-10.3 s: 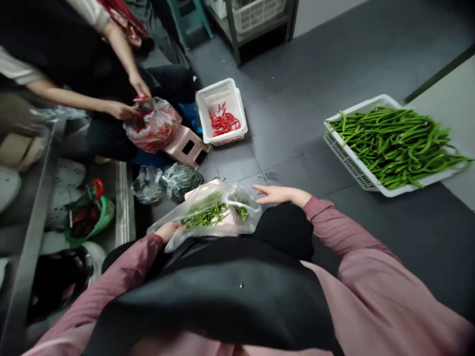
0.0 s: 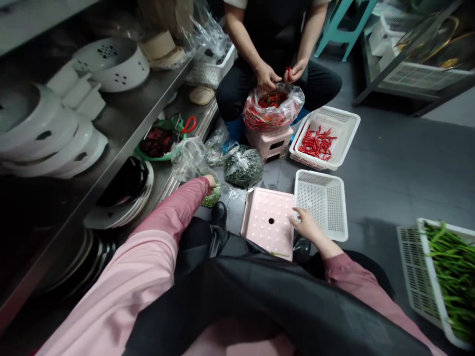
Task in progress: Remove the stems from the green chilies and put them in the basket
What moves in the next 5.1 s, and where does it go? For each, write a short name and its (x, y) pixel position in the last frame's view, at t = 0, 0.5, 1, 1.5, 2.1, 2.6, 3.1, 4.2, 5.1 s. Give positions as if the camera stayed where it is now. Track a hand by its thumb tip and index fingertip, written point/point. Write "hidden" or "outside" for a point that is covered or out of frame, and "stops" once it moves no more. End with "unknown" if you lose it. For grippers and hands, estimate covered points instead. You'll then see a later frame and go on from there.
clear plastic bag of dark green chilies: (243, 166) (249, 165) (249, 166) (277, 186) (282, 230) stops
left hand: (223, 182)/(221, 185) (239, 158)/(240, 157) (239, 156)/(236, 154) (267, 171)/(261, 171) (278, 206)/(274, 210) (261, 216)/(265, 213) (276, 214)/(274, 209) (274, 192)/(270, 190) (224, 236)/(233, 225)
right hand: (290, 217)/(292, 208) (294, 234)/(293, 226) (275, 232)/(284, 226) (293, 217)/(302, 212) (300, 233)/(295, 226) (280, 217)/(277, 210) (280, 211)/(277, 208) (292, 213)/(286, 210) (360, 210)/(358, 200)

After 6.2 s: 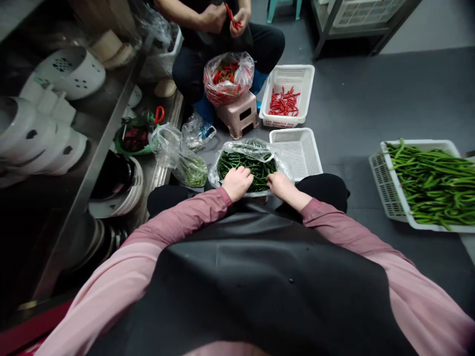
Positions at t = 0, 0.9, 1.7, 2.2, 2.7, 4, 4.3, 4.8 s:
left hand: (249, 178)/(249, 180) (249, 163)/(249, 169) (257, 163)/(252, 169) (251, 161)/(252, 161) (259, 164)/(256, 169) (256, 164)/(256, 169) (254, 159)/(253, 167) (251, 155)/(250, 163)
right hand: (267, 182)/(266, 183) (264, 174)/(265, 171) (261, 174)/(260, 175) (268, 167)/(267, 164) (259, 172)/(258, 168) (254, 174)/(255, 172) stops

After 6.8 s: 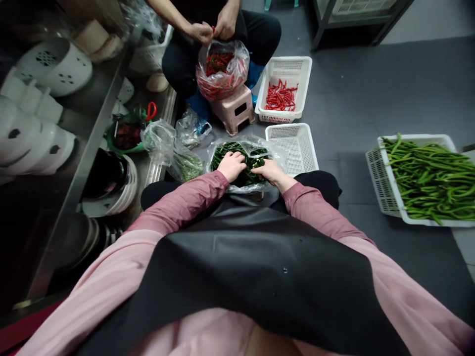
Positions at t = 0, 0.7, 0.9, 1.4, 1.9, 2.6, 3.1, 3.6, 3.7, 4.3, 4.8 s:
handful of green chilies: (257, 164) (267, 154) (267, 154) (260, 160) (255, 167) (309, 145) (294, 151) stops
handful of green chilies: hidden hidden hidden hidden hidden hidden hidden (250, 170) (250, 170) (249, 170) (255, 160)
left hand: (245, 170)/(244, 171) (245, 180)/(244, 176) (249, 178)/(245, 180) (244, 163)/(245, 163) (248, 168)/(243, 170) (229, 171)/(235, 170) (233, 173)/(235, 172) (238, 164)/(237, 169) (246, 164)/(243, 167) (238, 153)/(237, 159) (241, 154)/(239, 160)
right hand: (250, 171)/(253, 168) (256, 155)/(259, 156) (258, 158)/(261, 158) (253, 165)/(257, 167) (249, 176)/(249, 170) (307, 126)/(310, 128) (239, 177)/(243, 175) (251, 169)/(251, 173) (250, 172)/(250, 177) (247, 171)/(247, 173) (252, 167)/(250, 166)

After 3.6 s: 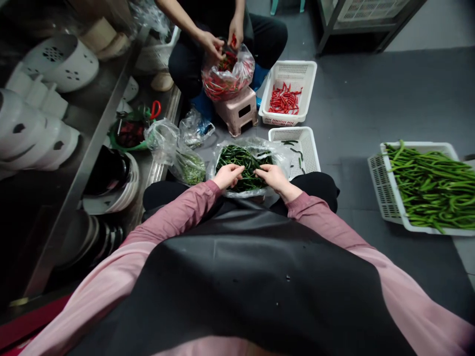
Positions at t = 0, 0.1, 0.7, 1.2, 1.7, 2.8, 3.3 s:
handful of green chilies: (254, 172) (254, 172) (253, 172) (259, 162) hidden (260, 164) (258, 166)
left hand: (242, 166)/(241, 171) (251, 166)/(247, 169) (243, 155)/(242, 161) (246, 156)/(243, 162) (251, 162)/(248, 167) (246, 152)/(248, 162) (249, 167)/(245, 174)

